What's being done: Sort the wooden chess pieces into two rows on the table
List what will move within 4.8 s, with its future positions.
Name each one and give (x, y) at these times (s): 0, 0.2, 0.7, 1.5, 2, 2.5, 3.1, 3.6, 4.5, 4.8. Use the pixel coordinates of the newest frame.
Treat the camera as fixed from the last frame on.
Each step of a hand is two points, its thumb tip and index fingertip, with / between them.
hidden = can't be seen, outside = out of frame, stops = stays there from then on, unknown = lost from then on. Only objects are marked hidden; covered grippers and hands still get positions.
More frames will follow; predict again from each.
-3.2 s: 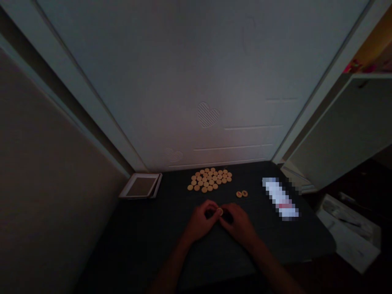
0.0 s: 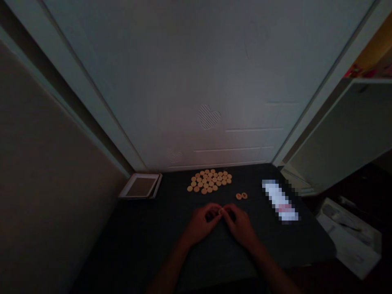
round wooden chess piece: (221, 211) (221, 211) (221, 211) (220, 210) (220, 211) (222, 212) (228, 202) (234, 198) stops
left hand: (221, 215)/(223, 210) (222, 214)/(224, 210) (222, 214)/(223, 210) (221, 214)/(222, 209) (220, 215)/(222, 211) (222, 216)/(225, 215) (229, 206)/(231, 205) (236, 201)/(237, 200) stops
right hand: (223, 212)/(221, 212) (224, 212)/(221, 212) (225, 211)/(221, 213) (224, 211)/(221, 211) (225, 210)/(223, 211) (243, 200)/(240, 195) (243, 202)/(240, 197) (244, 201)/(240, 197) (247, 202)/(243, 196) (247, 202)/(243, 196)

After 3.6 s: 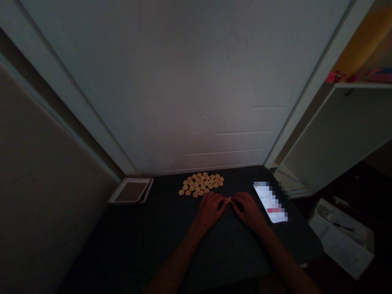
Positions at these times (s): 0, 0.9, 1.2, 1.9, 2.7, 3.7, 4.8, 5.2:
round wooden chess piece: (181, 192) (181, 192) (181, 192) (181, 192) (181, 192) (188, 198) (213, 216) (213, 213)
left hand: (227, 204)/(228, 203) (226, 204)/(228, 203) (226, 203)/(227, 202) (227, 204)/(228, 203) (200, 204)/(203, 197) (189, 203)/(190, 199) (215, 221)/(215, 217) (214, 216)/(215, 215)
right hand: (235, 204)/(231, 200) (238, 205)/(234, 199) (238, 205)/(234, 199) (237, 206)/(232, 199) (238, 205)/(234, 198) (234, 207)/(229, 202) (217, 221)/(212, 217) (217, 220)/(212, 216)

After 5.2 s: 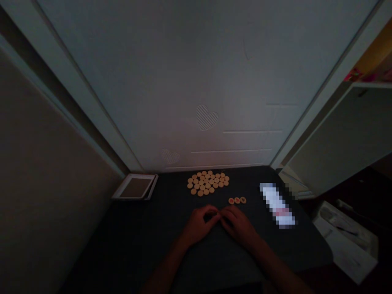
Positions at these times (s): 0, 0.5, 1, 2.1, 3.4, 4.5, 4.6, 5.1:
right hand: (222, 220)/(218, 215) (222, 220)/(219, 213) (222, 221)/(218, 212) (223, 219)/(219, 208) stops

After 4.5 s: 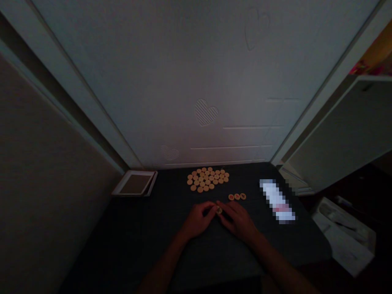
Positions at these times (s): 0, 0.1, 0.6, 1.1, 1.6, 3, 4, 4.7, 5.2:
left hand: (218, 208)/(221, 211) (218, 209)/(222, 210) (220, 211)/(221, 210) (218, 206)/(222, 208) (217, 207)/(219, 206) stops
right hand: (222, 217)/(217, 203) (222, 217)/(217, 203) (222, 217)/(216, 204) (221, 215)/(217, 205) (221, 216)/(219, 213) (219, 217)/(216, 213) (217, 213)/(214, 207) (222, 212)/(218, 203) (236, 207)/(233, 198)

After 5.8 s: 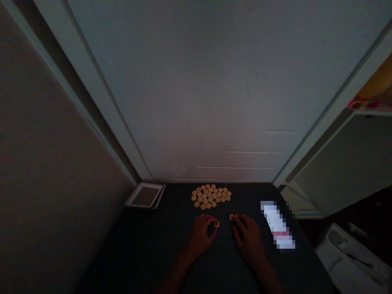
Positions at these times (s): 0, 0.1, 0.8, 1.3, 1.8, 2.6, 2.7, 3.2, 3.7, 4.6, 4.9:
round wooden chess piece: (217, 224) (217, 223) (225, 217) stops
round wooden chess piece: (197, 204) (197, 204) (197, 204) (197, 204) (197, 204) (196, 204) (196, 204) (195, 211) (207, 223) (214, 238) (214, 237)
left hand: (215, 229)/(219, 224) (216, 228)/(219, 224) (226, 220)/(227, 219) (227, 220)/(228, 219) (227, 220)/(228, 218) (197, 210)/(200, 204) (196, 211)/(200, 204) (195, 217)/(198, 212) (207, 227)/(208, 221) (216, 241)/(215, 237) (216, 241)/(215, 237)
right hand: (236, 228)/(233, 217) (236, 228)/(232, 217) (236, 228)/(233, 217) (236, 227)/(233, 217) (236, 227)/(233, 218) (236, 228)/(234, 217) (236, 228)/(234, 218) (236, 228)/(234, 218) (229, 237)/(225, 227) (218, 244)/(213, 238) (218, 243)/(214, 238)

